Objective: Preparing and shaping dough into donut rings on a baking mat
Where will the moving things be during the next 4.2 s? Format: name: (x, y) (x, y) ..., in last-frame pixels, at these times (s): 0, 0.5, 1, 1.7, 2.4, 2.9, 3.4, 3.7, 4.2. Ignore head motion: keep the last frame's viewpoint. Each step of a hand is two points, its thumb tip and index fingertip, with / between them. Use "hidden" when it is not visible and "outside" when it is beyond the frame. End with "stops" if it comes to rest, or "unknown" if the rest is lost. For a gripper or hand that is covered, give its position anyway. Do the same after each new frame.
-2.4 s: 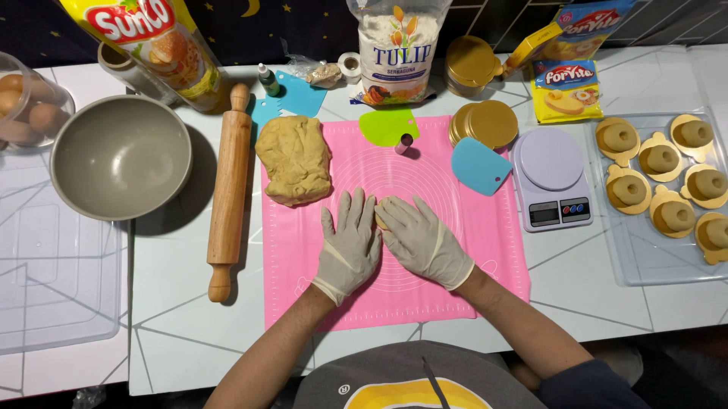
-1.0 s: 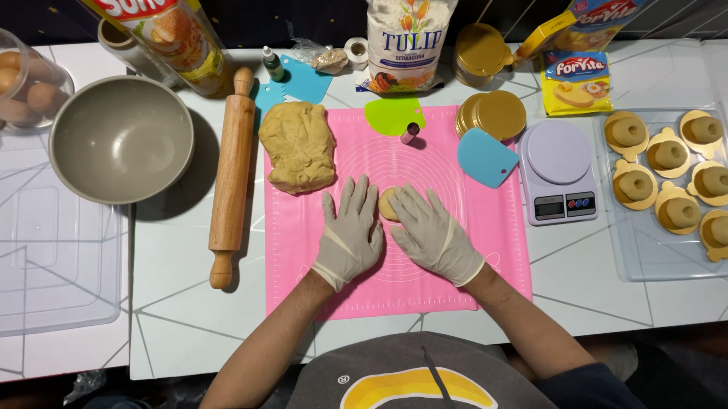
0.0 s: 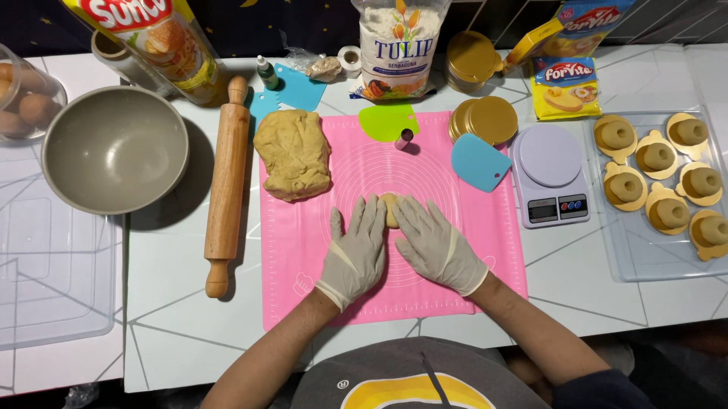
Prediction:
left hand: (379, 247)/(384, 204) (369, 238)/(369, 194) (391, 247)/(392, 209) (374, 220)/(379, 187) (394, 231)/(394, 196) (420, 259)/(410, 212) (420, 256)/(409, 208) (377, 230)/(363, 191) (378, 232)/(367, 194)
right hand: (395, 243)/(390, 209) (391, 248)/(384, 216) (400, 232)/(393, 203) (398, 233)/(391, 202) (416, 216)/(408, 191) (426, 208)/(419, 187) (426, 210)/(417, 208) (396, 234)/(388, 209) (385, 233)/(374, 205)

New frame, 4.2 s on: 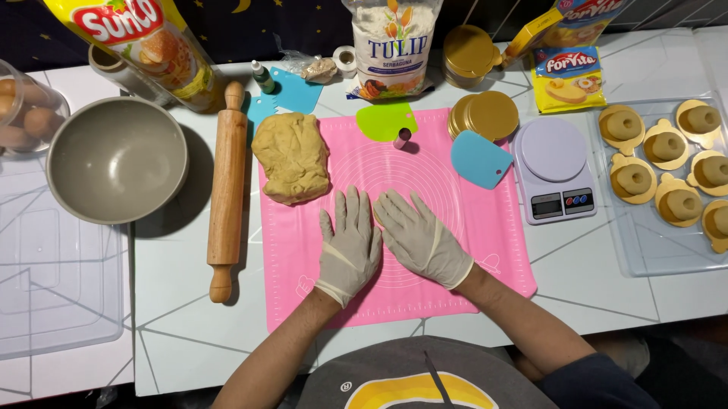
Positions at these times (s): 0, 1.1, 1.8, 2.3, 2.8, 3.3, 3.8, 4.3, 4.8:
small metal tube cutter: (402, 137) (402, 137) (402, 137) (402, 137) (400, 195) (396, 207) (395, 207) stops
left hand: (377, 234)/(365, 196) (378, 226)/(375, 199) (393, 225)/(386, 189) (394, 231)/(380, 184) (369, 208)/(376, 193) (372, 208)/(377, 192) (395, 229)/(401, 205) (396, 235)/(376, 189) (396, 232)/(380, 189)
right hand: (384, 235)/(372, 208) (403, 232)/(391, 204) (393, 231)/(396, 194) (402, 150)/(411, 116) (390, 208)/(389, 188) (390, 216)/(391, 197) (394, 218)/(395, 203) (387, 219)/(384, 192) (398, 223)/(396, 209)

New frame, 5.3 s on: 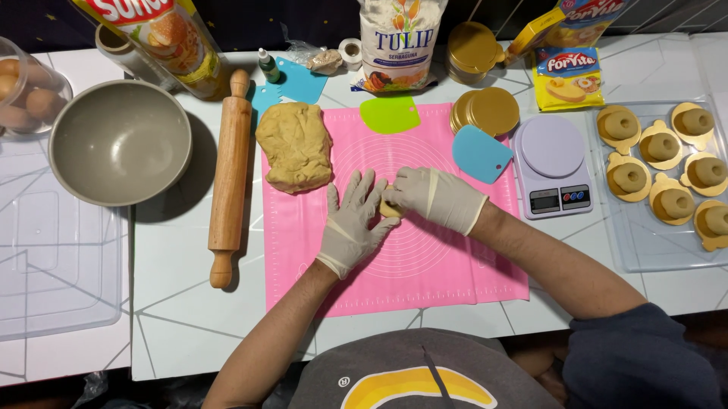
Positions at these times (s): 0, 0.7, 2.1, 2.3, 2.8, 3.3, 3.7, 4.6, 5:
small metal tube cutter: (394, 197) (395, 194) (385, 205) (390, 213) (401, 203) (395, 214) (416, 185) (438, 171) (438, 171)
tiny dough plug: hidden hidden hidden (368, 215) (372, 209) hidden hidden hidden (376, 126)
left hand: (398, 223)/(385, 180) (397, 223)/(385, 181) (391, 208)/(382, 192) (405, 219)/(396, 198) (392, 203)/(395, 190) (401, 219)/(398, 221) (384, 197)/(392, 187) (372, 148)/(379, 114) (385, 204)/(379, 178)
right hand: (398, 209)/(403, 202) (398, 211)/(414, 196) (382, 216)/(383, 194) (378, 226)/(372, 206) (412, 203)/(399, 202) (409, 215)/(401, 209) (413, 199)/(416, 181) (416, 195)/(414, 201) (478, 112)/(524, 97)

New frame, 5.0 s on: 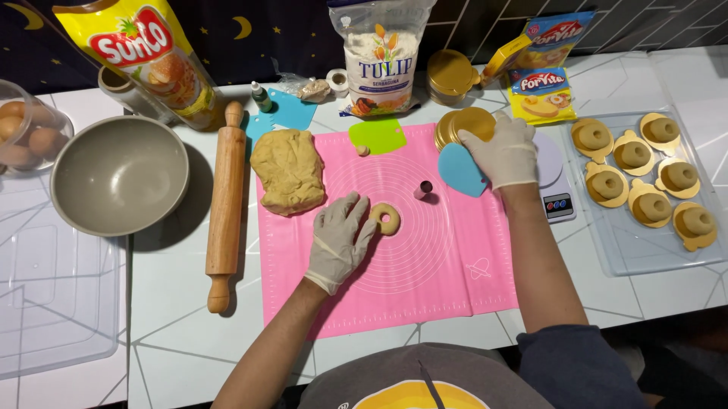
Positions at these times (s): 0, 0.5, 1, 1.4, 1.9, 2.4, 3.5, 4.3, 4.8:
small round dough piece: (384, 219) (384, 219) (387, 219) (389, 222) (378, 219) (382, 210) (376, 204) (382, 208) (384, 209)
round gold cake board: (473, 127) (473, 119) (433, 175) (418, 176) (385, 202) (386, 220) stops
left hand: (376, 223)/(369, 198) (372, 225)/(369, 201) (384, 218)/(380, 196) (390, 226)/(384, 213) (376, 218)/(374, 198) (394, 207)/(390, 192) (362, 197)/(371, 194) (372, 203)/(379, 194) (388, 211)/(386, 191)
right hand: (457, 132)/(499, 117) (452, 142)/(493, 99) (451, 162)/(457, 148) (436, 178)/(444, 166) (397, 197)/(398, 188) (393, 202)/(390, 193) (392, 207)/(386, 190) (370, 230)/(379, 189) (368, 230)/(381, 184)

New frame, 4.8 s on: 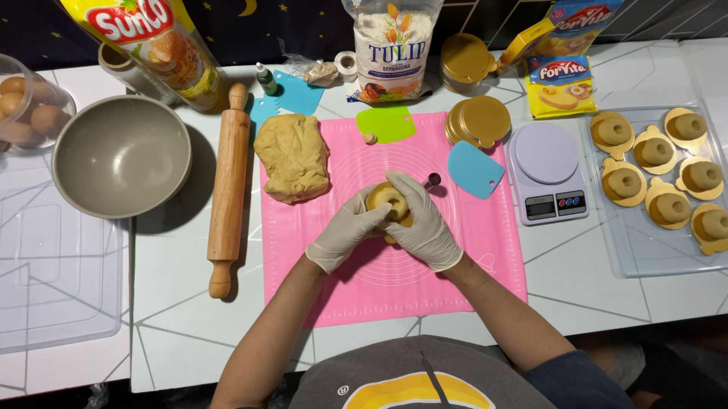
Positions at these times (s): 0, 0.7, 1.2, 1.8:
left hand: (394, 204)/(394, 182) (374, 189)/(383, 174) (400, 228)/(392, 185) (385, 195)/(388, 187)
right hand: (373, 222)/(388, 175) (381, 219)/(396, 171) (385, 206)/(389, 187) (399, 201)/(392, 207)

